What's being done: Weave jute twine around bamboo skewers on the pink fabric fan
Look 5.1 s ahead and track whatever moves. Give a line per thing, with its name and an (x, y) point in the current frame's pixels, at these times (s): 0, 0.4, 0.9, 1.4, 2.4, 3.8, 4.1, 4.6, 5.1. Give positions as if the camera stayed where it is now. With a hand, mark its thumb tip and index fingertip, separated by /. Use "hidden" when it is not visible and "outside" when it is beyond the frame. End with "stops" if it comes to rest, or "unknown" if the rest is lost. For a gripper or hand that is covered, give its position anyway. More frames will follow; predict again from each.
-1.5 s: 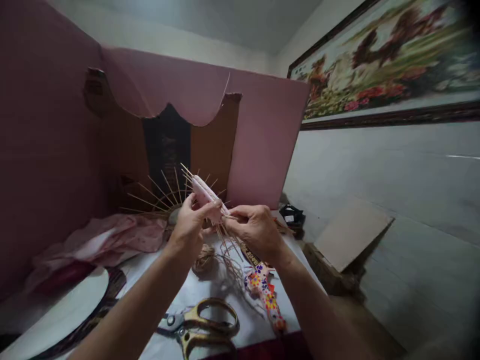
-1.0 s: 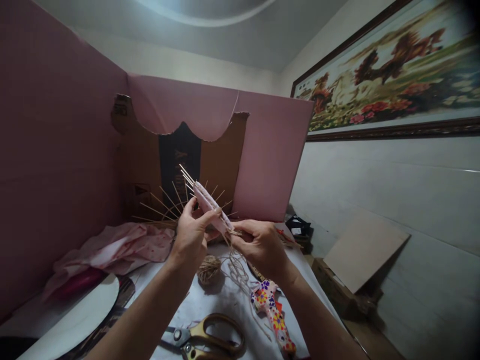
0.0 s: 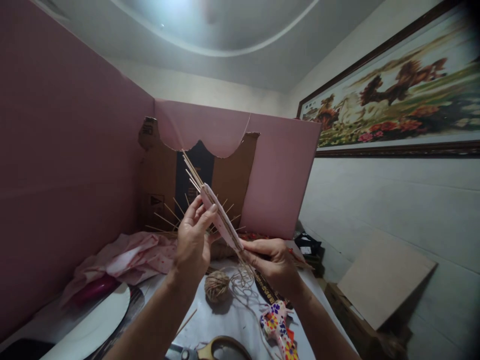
pink fabric fan with bamboo skewers: (221, 220) (214, 224) (213, 228) (212, 227) (213, 228) (216, 228) (211, 232) (211, 231) (228, 223)
left hand: (219, 206)/(209, 196) (208, 204)/(197, 191) (201, 203)/(195, 197) (197, 201)/(196, 198) (192, 198)/(194, 198) (207, 200)/(203, 196) (203, 202)/(193, 203) (202, 203)/(191, 203) (241, 221)/(221, 199)
right hand: (240, 253)/(232, 241) (239, 259)/(226, 249) (237, 262)/(223, 252) (237, 262)/(223, 253) (238, 260)/(225, 250) (243, 260)/(230, 254) (238, 263)/(225, 254) (237, 263)/(225, 253) (246, 255)/(236, 254)

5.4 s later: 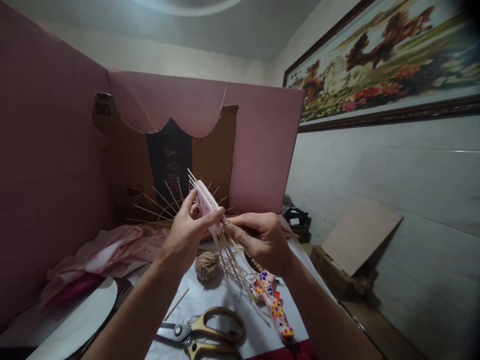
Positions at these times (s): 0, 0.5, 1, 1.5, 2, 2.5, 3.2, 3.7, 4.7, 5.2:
pink fabric fan with bamboo skewers: (210, 207) (216, 205) (215, 204) (217, 204) (222, 204) (228, 209) (206, 222) (218, 210) (220, 208) (222, 215)
left hand: (224, 207)/(203, 186) (232, 221)/(216, 187) (231, 215)/(218, 192) (233, 218)/(221, 193) (236, 223)/(227, 195) (239, 222)/(232, 194) (223, 241)/(210, 212) (232, 232)/(224, 199) (232, 229)/(225, 201) unknown
right hand: (228, 228)/(218, 227) (234, 219)/(227, 219) (238, 219)/(227, 216) (237, 216)/(234, 216) (241, 219)/(235, 205) (240, 217)/(233, 198) (224, 237)/(219, 225) (234, 228)/(228, 219) stops

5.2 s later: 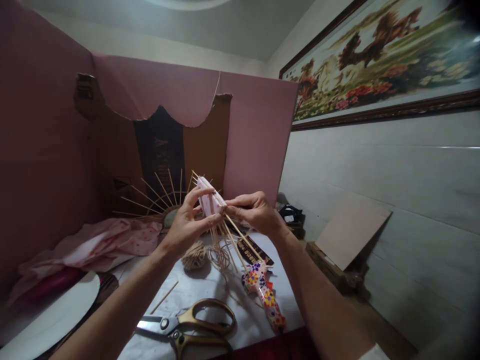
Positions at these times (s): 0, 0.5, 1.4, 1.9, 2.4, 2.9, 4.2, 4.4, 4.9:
pink fabric fan with bamboo skewers: (211, 200) (212, 204) (212, 216) (209, 214) (207, 217) (190, 215) (164, 210) (157, 213) (158, 209)
right hand: (223, 211)/(218, 204) (222, 212)/(218, 207) (219, 220)/(215, 217) (218, 223)/(215, 219) (224, 217)/(216, 214) (220, 222)/(220, 223) (219, 221)/(214, 230) (213, 220)/(212, 232) (209, 214)/(210, 218)

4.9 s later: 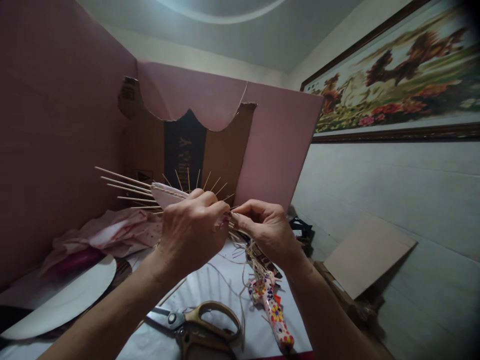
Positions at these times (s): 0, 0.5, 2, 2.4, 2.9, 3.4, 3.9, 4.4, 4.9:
pink fabric fan with bamboo skewers: (184, 204) (186, 204) (189, 204) (187, 203) (188, 212) (188, 214) (187, 210) (192, 206) (193, 205)
left hand: (224, 215)/(226, 215) (228, 213)/(234, 212) (227, 209)/(232, 203) (227, 209)/(229, 200) (226, 213)/(233, 212) (227, 213)/(232, 212) (226, 210)/(232, 210) (229, 209)/(234, 206) (228, 211)/(234, 204)
right hand: (230, 215)/(230, 219) (236, 213)/(234, 220) (241, 220)/(228, 206) (242, 221)/(229, 207) (239, 217)/(231, 212) (239, 217)/(232, 212) (242, 215)/(231, 209) (242, 219)/(232, 208) (244, 219)/(234, 206)

